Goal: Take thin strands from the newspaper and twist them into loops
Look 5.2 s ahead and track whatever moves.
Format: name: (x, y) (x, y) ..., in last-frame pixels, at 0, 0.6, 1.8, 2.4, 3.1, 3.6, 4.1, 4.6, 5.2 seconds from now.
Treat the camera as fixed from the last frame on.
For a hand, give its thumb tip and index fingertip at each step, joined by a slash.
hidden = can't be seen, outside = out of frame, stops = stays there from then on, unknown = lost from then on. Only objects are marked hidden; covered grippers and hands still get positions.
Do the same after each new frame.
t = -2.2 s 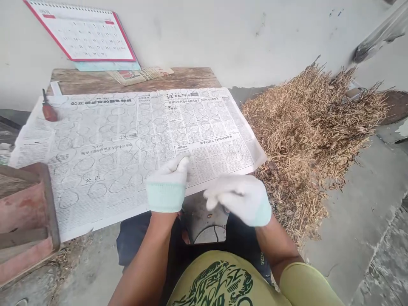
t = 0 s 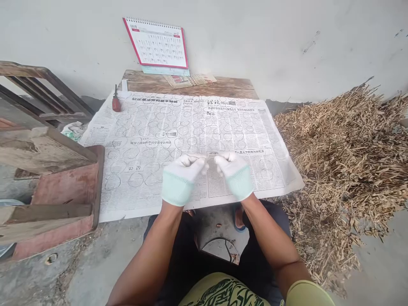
thin wire strand: (211, 156) (210, 159) (204, 166) (203, 170) (201, 174) (205, 171) (206, 178) stops
left hand: (204, 160)/(206, 165) (205, 165)/(205, 168) (204, 169)/(205, 172) (203, 173)/(197, 179) (204, 177)/(198, 182) (201, 173)/(209, 190) (209, 182)/(206, 208) (206, 181)/(209, 187) (207, 179)/(207, 179)
right hand: (215, 157)/(218, 170) (215, 157)/(219, 168) (206, 167)/(208, 179) (205, 167)/(199, 176) (207, 170)/(199, 175) (208, 166)/(199, 173) (205, 173)/(199, 183) (210, 171)/(213, 187) (213, 175)/(218, 187)

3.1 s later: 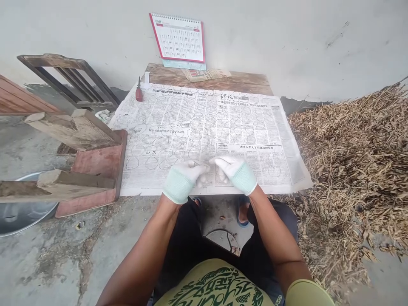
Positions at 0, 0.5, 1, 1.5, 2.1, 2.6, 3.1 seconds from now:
thin wire strand: (210, 163) (213, 161) (214, 167) (216, 167) (217, 168) (215, 175) (217, 189)
left hand: (212, 166)/(206, 171) (209, 161)/(216, 178) (216, 169)/(212, 195) (213, 170)/(216, 177) (215, 167)/(215, 168) (218, 171)/(210, 186) unknown
right hand: (215, 160)/(208, 164) (216, 156)/(207, 162) (213, 162)/(207, 171) (218, 161)/(220, 176) (221, 166)/(225, 178) (216, 172)/(218, 181) (216, 172)/(212, 175)

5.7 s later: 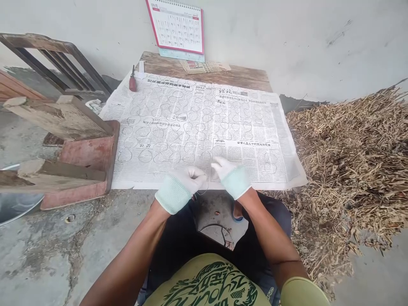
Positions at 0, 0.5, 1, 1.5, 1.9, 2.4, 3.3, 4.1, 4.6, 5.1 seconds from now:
thin wire strand: (210, 174) (211, 171) (214, 169) (215, 169) (213, 160) (214, 160) (211, 164) (207, 167) (205, 173) (207, 173)
right hand: (211, 163)/(208, 166) (216, 161)/(210, 156) (220, 159)/(217, 154) (217, 165)/(218, 173) (220, 157)/(221, 165) (220, 153)/(220, 166) (214, 159)/(210, 159) (212, 162)/(205, 160) (210, 168)/(201, 170) (210, 166)/(203, 167)

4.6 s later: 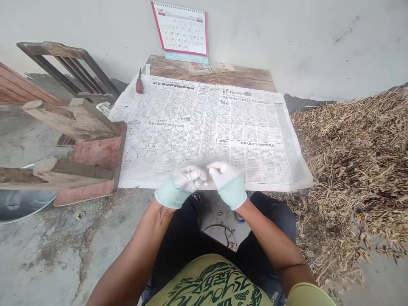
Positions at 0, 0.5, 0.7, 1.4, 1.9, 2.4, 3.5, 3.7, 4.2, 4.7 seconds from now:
thin wire strand: (208, 173) (210, 173) (209, 173) (208, 179) (208, 175) (225, 194) (214, 190) (210, 196) (213, 198) (222, 182)
left hand: (201, 171)/(202, 180) (202, 173)/(206, 180) (203, 175)/(205, 184) (205, 178)/(208, 173) (207, 170)/(207, 175) (231, 192)/(223, 198) (206, 191)/(217, 191) (205, 196)/(215, 197) (216, 210)/(217, 214) (218, 175)/(217, 193)
right hand: (213, 168)/(204, 170) (213, 166)/(206, 167) (211, 168)/(205, 172) (215, 167)/(208, 172) (213, 170)/(206, 176) (231, 174)/(222, 176) (218, 176)/(213, 175) (211, 180)/(211, 190) (213, 187)/(215, 198) (226, 172)/(224, 183)

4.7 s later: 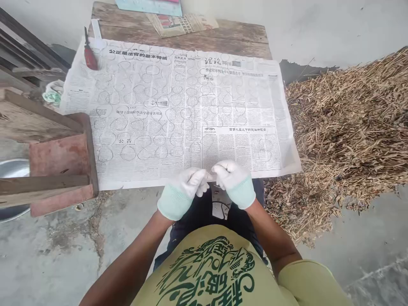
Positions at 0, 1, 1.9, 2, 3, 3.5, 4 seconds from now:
thin wire strand: (210, 175) (225, 207) (222, 204) (224, 203) (230, 198) (232, 195) (231, 193)
left hand: (205, 169)/(207, 187) (213, 197)/(220, 206) (216, 193)/(218, 213) (218, 195)/(220, 213) (217, 196)/(224, 200) (224, 196)/(226, 208) (221, 193)/(224, 204)
right hand: (214, 165)/(213, 176) (230, 197)/(226, 203) (226, 196)/(224, 203) (228, 194)/(226, 201) (237, 183)/(234, 192) (241, 179)/(237, 189) (248, 183)/(239, 189)

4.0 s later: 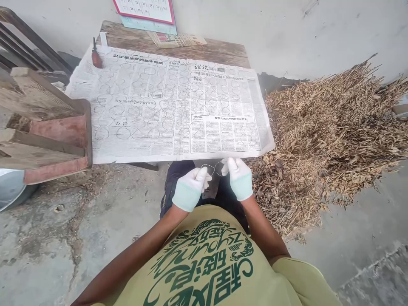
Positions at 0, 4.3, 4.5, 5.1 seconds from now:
left hand: (206, 167)/(209, 180) (226, 141)/(222, 134) (232, 139)/(227, 131) (233, 133)/(231, 138)
right hand: (229, 158)/(222, 164) (262, 131)/(263, 135) stops

